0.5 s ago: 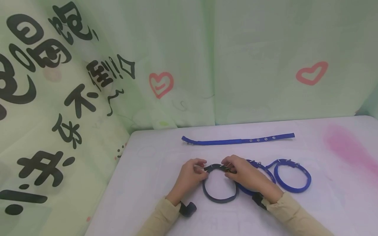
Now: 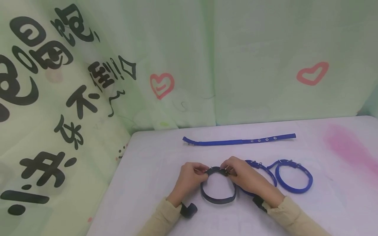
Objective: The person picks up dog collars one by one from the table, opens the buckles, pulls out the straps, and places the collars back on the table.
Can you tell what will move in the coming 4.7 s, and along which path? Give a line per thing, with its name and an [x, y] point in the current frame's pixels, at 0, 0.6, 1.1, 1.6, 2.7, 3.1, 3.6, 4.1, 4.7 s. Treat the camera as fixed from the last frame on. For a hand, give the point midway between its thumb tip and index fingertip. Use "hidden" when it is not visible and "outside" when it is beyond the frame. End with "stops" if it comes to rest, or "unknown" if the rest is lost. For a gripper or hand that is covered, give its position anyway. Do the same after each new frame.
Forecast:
black dog collar: [219, 201] [218, 199] [222, 203] [229, 202] [236, 209] [237, 209] [233, 208] [231, 209] [234, 214]
left hand: [212, 172] [209, 166] [212, 167] [218, 165] [228, 168] [231, 171] stops
right hand: [229, 171] [230, 168] [235, 170] [240, 167] [237, 164] [235, 167] [232, 170] stops

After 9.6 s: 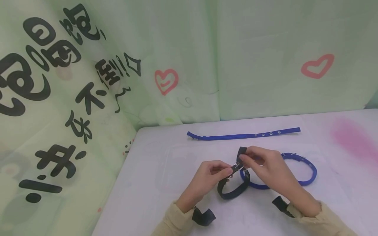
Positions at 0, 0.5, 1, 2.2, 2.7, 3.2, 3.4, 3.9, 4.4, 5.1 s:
left hand: [237, 168] [236, 167] [238, 167] [238, 170] [233, 163] [228, 158] [227, 157] [223, 154] [224, 154] [219, 150]

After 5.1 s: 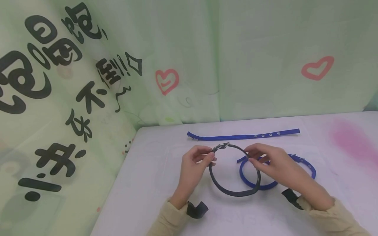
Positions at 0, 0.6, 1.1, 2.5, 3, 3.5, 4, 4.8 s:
black dog collar: [236, 193] [235, 188] [234, 185] [235, 185] [233, 178] [234, 167] [238, 156] [243, 145]
left hand: [219, 151] [218, 152] [218, 153] [207, 147] [199, 143] [194, 142] [192, 138] [190, 134]
right hand: [250, 156] [251, 156] [253, 156] [265, 147] [269, 143] [276, 137] [288, 132] [296, 130]

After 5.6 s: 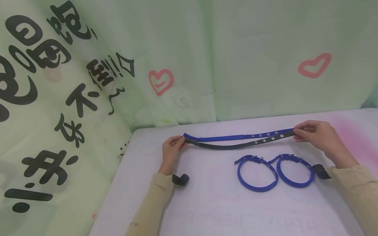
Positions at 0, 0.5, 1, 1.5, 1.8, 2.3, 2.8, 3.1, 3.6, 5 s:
left hand: [189, 137] [191, 136] [192, 139] [191, 139] [192, 138] [193, 139] [192, 139] [188, 137] [194, 137] [237, 156]
right hand: [295, 130] [298, 130] [300, 132] [299, 132] [299, 133] [301, 133] [299, 133] [296, 131] [286, 134] [265, 158]

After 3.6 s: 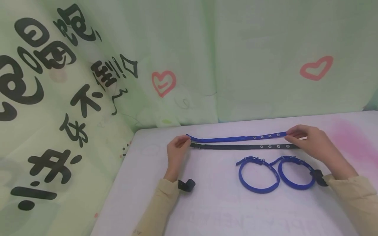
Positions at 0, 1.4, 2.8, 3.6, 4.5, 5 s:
blue dog collar: [260, 191] [260, 191] [258, 191] [251, 193] [243, 202] [242, 200]
left hand: [195, 138] [238, 158] [246, 163] [239, 161] [235, 163] [235, 165]
right hand: [288, 136] [267, 159] [267, 163] [259, 161] [243, 162] [241, 165]

